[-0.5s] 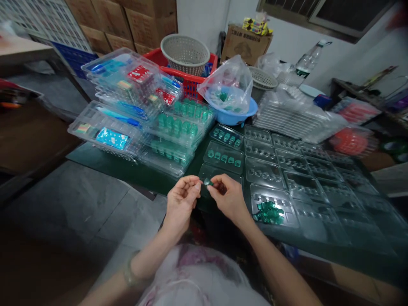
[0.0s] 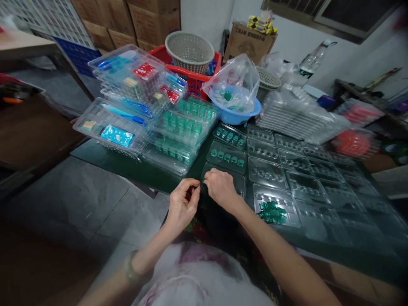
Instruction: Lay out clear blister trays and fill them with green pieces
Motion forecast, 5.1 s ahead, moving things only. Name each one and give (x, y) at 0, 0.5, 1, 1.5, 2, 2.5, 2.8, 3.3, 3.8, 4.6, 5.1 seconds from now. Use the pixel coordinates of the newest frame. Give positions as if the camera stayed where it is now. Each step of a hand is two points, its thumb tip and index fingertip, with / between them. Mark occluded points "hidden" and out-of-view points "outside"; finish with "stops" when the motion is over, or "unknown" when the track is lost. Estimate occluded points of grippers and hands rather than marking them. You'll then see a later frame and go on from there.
small green plastic piece: hidden hidden (286, 197) (245, 190) (236, 194) (235, 196) (233, 196) (234, 199) (225, 198) (218, 187) (214, 181)
left hand: (199, 188)/(202, 186) (231, 199)/(233, 195) (267, 205)/(268, 201) (250, 195)/(248, 192) (236, 195)/(237, 196) (234, 198)/(235, 201) (234, 197)/(235, 201) (236, 195)/(232, 200) (226, 193)/(223, 199) (206, 191)/(205, 189) (244, 209)/(244, 206)
right hand: (206, 180)/(205, 183) (291, 207)/(281, 200) (293, 203)/(287, 196) (253, 199)/(249, 189) (239, 199)/(236, 192) (236, 203)/(238, 198) (235, 203)/(241, 196) (242, 197)/(244, 195) (231, 202)/(226, 196) (210, 182)/(211, 182) (287, 219)/(286, 211)

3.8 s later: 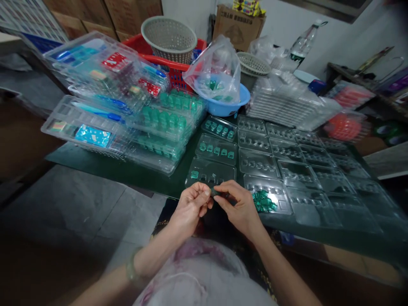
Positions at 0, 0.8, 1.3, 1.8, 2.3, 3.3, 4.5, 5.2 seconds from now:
small green plastic piece: (214, 193) (206, 182) (202, 176) stops
small green plastic piece: hidden hidden hidden (271, 200) (253, 198) (223, 197) (215, 203) (210, 178)
left hand: (212, 188)/(210, 194) (191, 188)/(191, 186) (233, 203)/(233, 200) (255, 207)/(257, 206) (255, 202)/(253, 198) (220, 199)/(219, 198) (218, 199)/(216, 197) (198, 196)/(199, 196)
right hand: (218, 197)/(213, 191) (199, 177)/(200, 177) (278, 209)/(278, 201) (276, 205)/(274, 199) (258, 201)/(250, 197) (226, 202)/(225, 197) (223, 203)/(218, 195) (214, 179)/(212, 176)

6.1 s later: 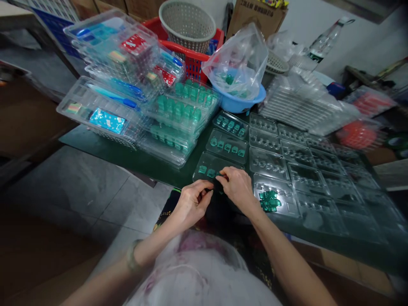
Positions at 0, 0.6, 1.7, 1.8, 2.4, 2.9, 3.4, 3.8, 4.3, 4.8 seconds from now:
small green plastic piece: hidden hidden (273, 193) (274, 193) (253, 198) (241, 195) (237, 192) (241, 192) (233, 183) (228, 176)
left hand: (211, 192)/(216, 190) (228, 201)/(234, 196) (264, 207)/(270, 204) (263, 206)/(268, 203) (255, 195)/(254, 200) (243, 192)/(240, 193) (237, 190)/(234, 196) (240, 200)/(235, 207) (222, 199)/(218, 203) (219, 199)/(225, 194)
right hand: (219, 176)/(221, 177) (280, 187)/(277, 184) (275, 198)/(276, 200) (278, 199)/(279, 198) (258, 199)/(259, 195) (247, 195)/(247, 192) (238, 199)/(240, 189) (242, 196)/(242, 191) (228, 177)/(228, 176) (239, 177)/(238, 165)

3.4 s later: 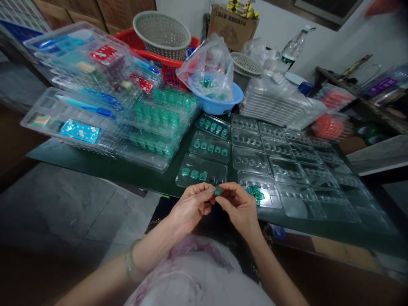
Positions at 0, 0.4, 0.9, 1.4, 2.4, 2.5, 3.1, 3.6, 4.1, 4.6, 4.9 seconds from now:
small green plastic piece: (217, 191) (222, 190) (216, 183) (211, 177) stops
small green plastic piece: hidden hidden hidden hidden (252, 194) (246, 196) (224, 194) (220, 178) stops
left hand: (216, 189)/(214, 195) (220, 198)/(216, 206) (203, 200)/(200, 204) (201, 200)/(207, 194) (248, 201)/(249, 195) (247, 201)/(248, 196) (226, 193)/(225, 202) (197, 199)/(199, 198) (205, 202)/(207, 198) (241, 204)/(242, 200) (257, 202)/(255, 198)
right hand: (218, 197)/(220, 188) (223, 194)/(223, 190) (211, 178)/(212, 177) (220, 177)/(219, 165) (259, 199)/(256, 193) (253, 201)/(249, 196) (230, 199)/(227, 192) (221, 179)/(218, 176) (229, 182)/(227, 171) (258, 199)/(256, 198) (257, 198)/(253, 200)

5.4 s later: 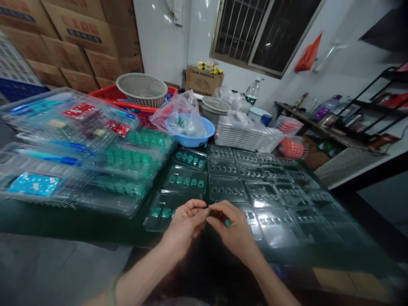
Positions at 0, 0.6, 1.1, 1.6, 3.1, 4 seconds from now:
small green plastic piece: (208, 210) (212, 149) stops
left hand: (210, 208)/(206, 208) (188, 188)/(188, 192) (185, 189)/(185, 194) (194, 201)/(193, 198) (214, 196)/(208, 200) (195, 185)/(194, 189)
right hand: (211, 218)/(208, 213) (213, 151)/(212, 149) (211, 152)/(211, 152) (221, 158)/(221, 154) (216, 201)/(210, 199) (217, 152)/(217, 152)

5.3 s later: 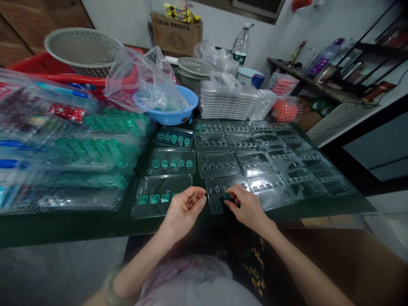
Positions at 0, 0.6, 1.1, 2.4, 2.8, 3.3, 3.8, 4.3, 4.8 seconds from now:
small green plastic piece: (226, 196) (206, 193) (194, 194) (190, 197) (192, 193) (210, 124) (207, 128) stops
left hand: (209, 199)/(210, 193) (208, 197)/(207, 194) (199, 197)/(192, 197) (188, 191)/(182, 194) (188, 185)/(186, 189) (172, 181)/(173, 187) (170, 178)/(173, 186) (168, 184)/(170, 186) (193, 201)/(193, 199)
right hand: (229, 201)/(226, 195) (206, 199)/(208, 196) (198, 197)/(202, 198) (198, 194)/(197, 183) (196, 197)/(192, 191) (213, 125)/(210, 122) (210, 127)/(207, 127) (213, 126)/(207, 115) (221, 211)/(215, 205)

